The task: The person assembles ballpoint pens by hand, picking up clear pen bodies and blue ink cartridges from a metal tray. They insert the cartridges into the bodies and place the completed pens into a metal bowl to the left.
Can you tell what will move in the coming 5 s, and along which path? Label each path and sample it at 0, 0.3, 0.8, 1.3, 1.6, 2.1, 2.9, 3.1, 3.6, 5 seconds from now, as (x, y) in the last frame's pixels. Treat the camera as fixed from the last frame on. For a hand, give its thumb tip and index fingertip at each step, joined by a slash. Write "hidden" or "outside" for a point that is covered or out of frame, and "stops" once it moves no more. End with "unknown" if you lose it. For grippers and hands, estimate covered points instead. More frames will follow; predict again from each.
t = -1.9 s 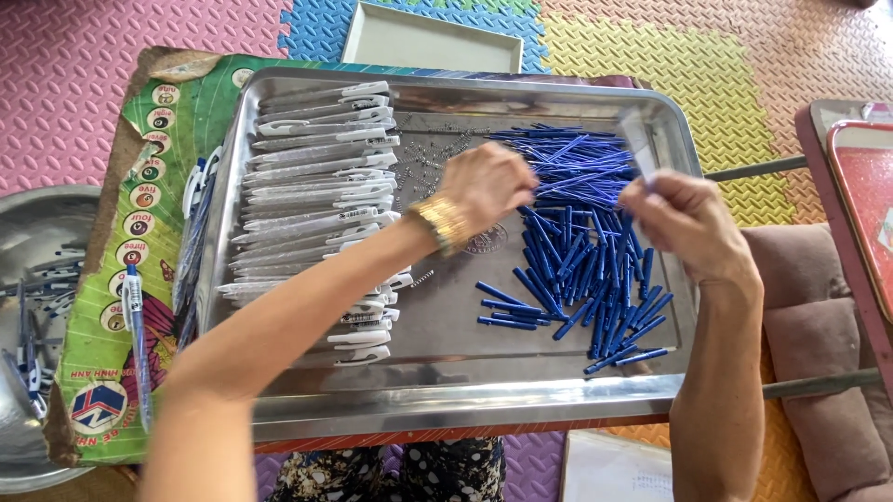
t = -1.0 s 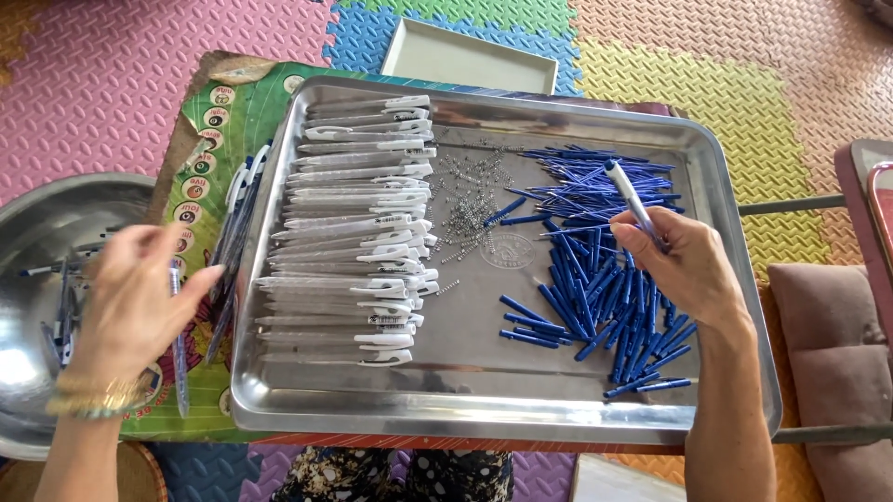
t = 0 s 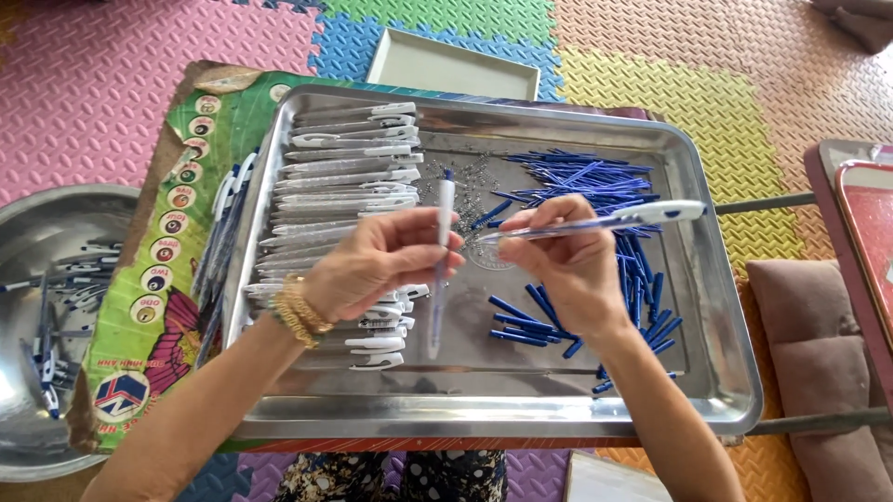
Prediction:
white and clear pen with blue button: (593, 224) (593, 244) (581, 243) (506, 344) (600, 231) (697, 149) (583, 180) (658, 166) (631, 179) (617, 180)
clear pen body with white clip: (440, 262) (461, 273) (459, 277) (454, 277) (464, 293) (469, 321) (450, 319) (423, 252) (432, 119) (352, 112)
thin blue ink cartridge: hidden hidden hidden hidden hidden (557, 240) (518, 242) (572, 226) (555, 216) (534, 230)
blue plastic pen plunger: (446, 176) (478, 197) (478, 202) (474, 202) (498, 217) (618, 198) hidden hidden hidden hidden
left hand: (443, 254)/(456, 220) (464, 271)/(485, 244) (465, 275)/(482, 243) (468, 275)/(477, 244) (470, 292)/(492, 262) (480, 322)/(504, 287) (468, 310)/(494, 277) (447, 259)/(446, 246) (407, 133)/(433, 113) (510, 251)/(514, 230)
right hand: (510, 245)/(534, 225) (490, 248)/(511, 236) (485, 251)/(502, 247) (466, 281)/(471, 290) (537, 221)/(514, 221) (665, 164)/(633, 194) (551, 202)/(540, 214) (614, 175)/(594, 185) (589, 188)/(575, 195) (571, 194)/(557, 205)

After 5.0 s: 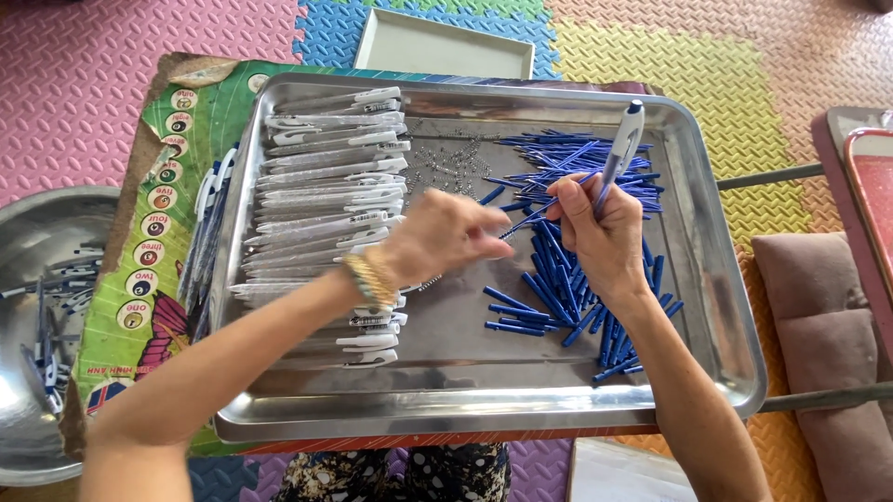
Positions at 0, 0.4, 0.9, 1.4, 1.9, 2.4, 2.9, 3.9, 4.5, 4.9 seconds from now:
white and clear pen with blue button: (614, 165) (676, 134) (622, 148) (632, 143) (645, 165) (628, 194) (622, 260) (523, 346) (596, 190) (771, 152)
clear pen body with white clip: hidden hidden (199, 222) (204, 239) (179, 235) (245, 173) (461, 256) (462, 259) (470, 292) (459, 297)
blue plastic pen plunger: hidden hidden hidden hidden (204, 158) (249, 107) (344, 138) (495, 186) (600, 188) (685, 191)
left hand: (504, 244)/(507, 220) (449, 227)/(454, 203) (187, 225)/(190, 214) (208, 227)/(200, 199) (213, 232)/(196, 220) (265, 187)/(292, 175) (491, 267)/(493, 225) (480, 260)/(484, 231) (493, 291)/(511, 256) (477, 298)/(507, 260)
right hand: (565, 181)/(551, 193) (640, 142)/(626, 153) (595, 163)/(598, 156) (599, 161)/(581, 171) (635, 151)/(593, 191) (560, 197)/(558, 202) (504, 246)/(528, 240) (479, 269)/(482, 277) (530, 210)/(517, 226) (721, 146)/(701, 179)

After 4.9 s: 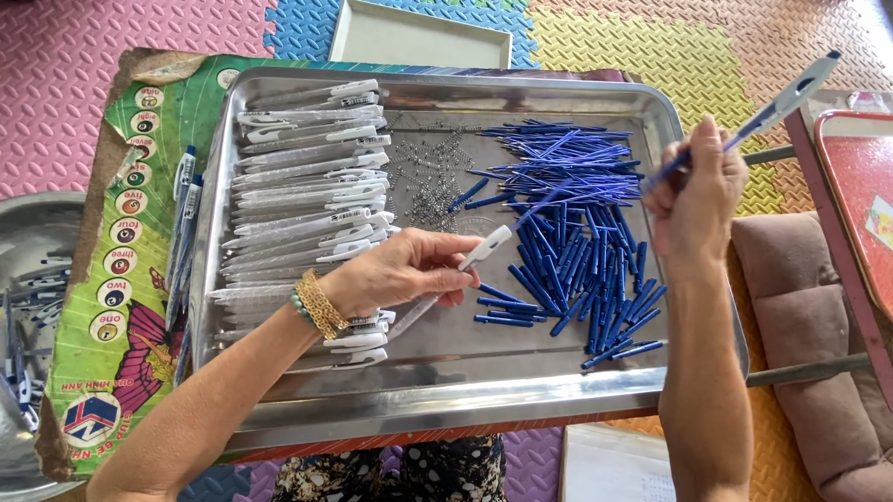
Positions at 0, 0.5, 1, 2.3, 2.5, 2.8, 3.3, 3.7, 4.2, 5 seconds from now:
white and clear pen with blue button: (746, 130) (579, 153) (647, 133) (648, 121) (628, 130) (598, 138) (603, 142) (609, 140) (599, 144) (595, 137)
clear pen body with white clip: (449, 283) (440, 262) (422, 144) (312, 95) (306, 100) (306, 100) (306, 100) (306, 100) (306, 100) hidden
thin blue ink cartridge: (537, 208) (514, 209) (542, 169) hidden hidden hidden hidden hidden hidden hidden
left hand: (467, 283)/(495, 245) (460, 265)/(482, 230) (448, 181)/(454, 179) (292, 91)/(294, 77) (207, 96)/(213, 80) (170, 235)/(157, 215) (188, 223)/(174, 226) (185, 198)/(186, 192) (239, 129)/(237, 104) (334, 115)/(355, 108)
right hand: (699, 125)/(681, 158) (545, 172)/(528, 181) (606, 141)/(584, 157) (608, 140)/(600, 154) (605, 144)/(634, 129) (578, 156)/(602, 131) (570, 155)/(563, 183) (582, 148)/(562, 178) (570, 157)/(553, 189) (566, 161)/(545, 187)

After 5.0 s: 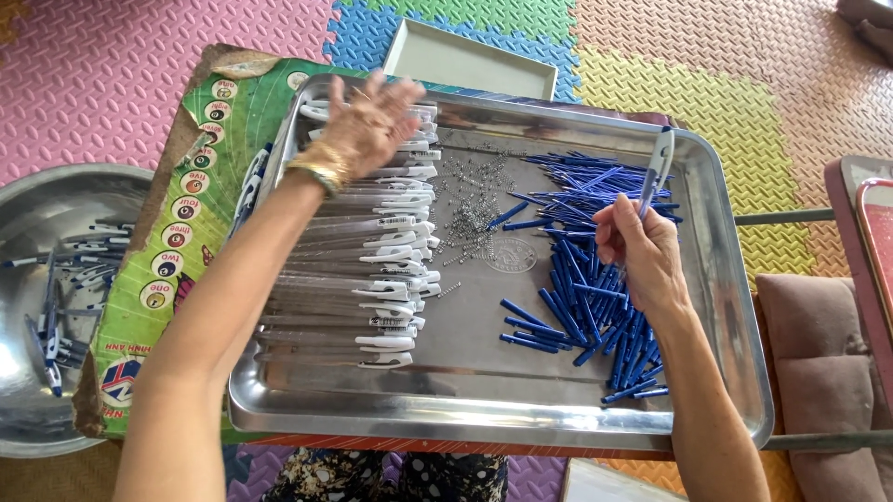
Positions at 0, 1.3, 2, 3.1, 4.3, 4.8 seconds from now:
white and clear pen with blue button: (652, 181) (652, 239) (612, 269) (625, 302) (636, 251) (571, 224)
clear pen body with white clip: (246, 202) (388, 214) (482, 280) (474, 287) (453, 322) (483, 215)
thin blue ink cartridge: hidden hidden hidden hidden (435, 337) (486, 268)
left hand: (397, 130)/(416, 125) (395, 187)/(404, 165) (486, 280)/(509, 248) (483, 286)/(501, 261) (475, 318)/(502, 292) (489, 244)/(507, 243)
right hand: (619, 201)/(594, 223) (581, 229)/(569, 234) (506, 262)/(518, 253) (569, 245)/(540, 267) (621, 259)/(641, 297) (545, 225)/(516, 238)

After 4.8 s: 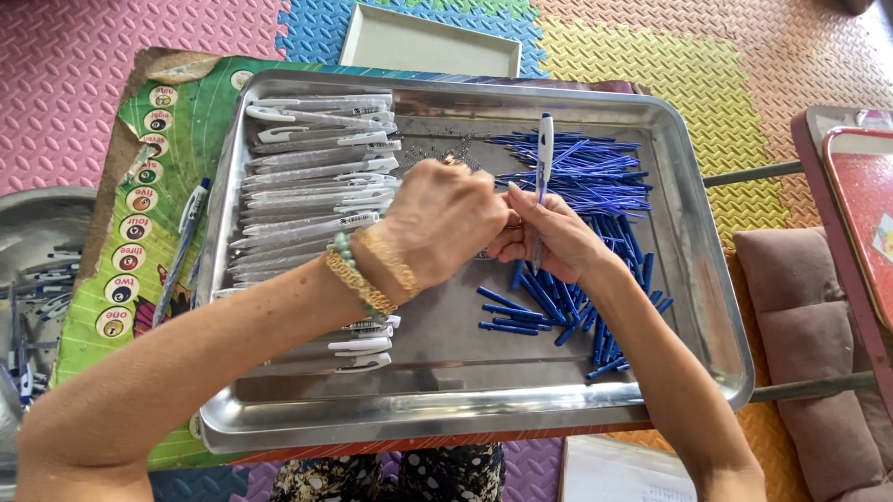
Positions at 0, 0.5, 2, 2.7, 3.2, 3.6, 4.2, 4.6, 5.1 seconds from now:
white and clear pen with blue button: (541, 188) (588, 161) (609, 150) (593, 156) (590, 160) (584, 162) (641, 203) (608, 247) (599, 255)
clear pen body with white clip: (453, 188) (400, 155) (313, 107) stops
clear pen body with white clip: (180, 251) (180, 251) (180, 251) (180, 251) (180, 251) (167, 240) (383, 215) (473, 252) (469, 252)
thin blue ink cartridge: (460, 240) (498, 179) hidden hidden hidden hidden hidden hidden hidden
left hand: (461, 216)/(478, 213) (412, 143)/(391, 170) (191, 174)/(190, 152) (344, 167)/(334, 133) (332, 137)/(330, 109) (175, 247)/(174, 223) (406, 213)/(418, 184) (481, 256)/(495, 224) (482, 260)/(489, 228)
right hand: (516, 191)/(489, 208) (545, 190)/(535, 192) (603, 163)/(607, 146) (583, 170)/(575, 152) (579, 173)/(577, 157) (572, 174)/(569, 162) (595, 177)/(546, 212) (499, 236)/(511, 227) (490, 241)/(502, 233)

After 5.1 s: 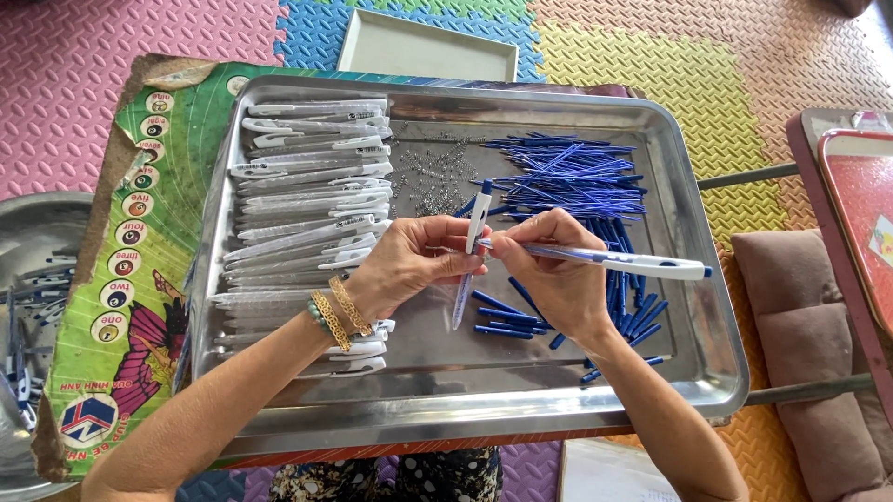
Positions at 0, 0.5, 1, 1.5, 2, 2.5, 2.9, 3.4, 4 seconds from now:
white and clear pen with blue button: (600, 258) (583, 256) (584, 247) (583, 248) (584, 256) (533, 319) (573, 258) (577, 249) (519, 326)
clear pen body with white clip: (470, 255) (464, 260) (464, 263) (462, 265) (461, 264) (456, 268) stops
left hand: (483, 263)/(489, 232) (483, 263)/(481, 236) (480, 257)/(486, 236) (478, 261)/(485, 235) (479, 262)/(479, 234) (477, 258)/(476, 237) (474, 257)/(479, 235) (475, 261)/(478, 235) (472, 260)/(472, 236)
right hand: (490, 244)/(503, 236) (483, 243)/(492, 240) (482, 238)/(493, 234) (483, 240)/(494, 236) (481, 240)/(490, 239) (474, 260)/(479, 265) (481, 243)/(490, 242) (483, 240)/(492, 241) (471, 268)/(472, 274)

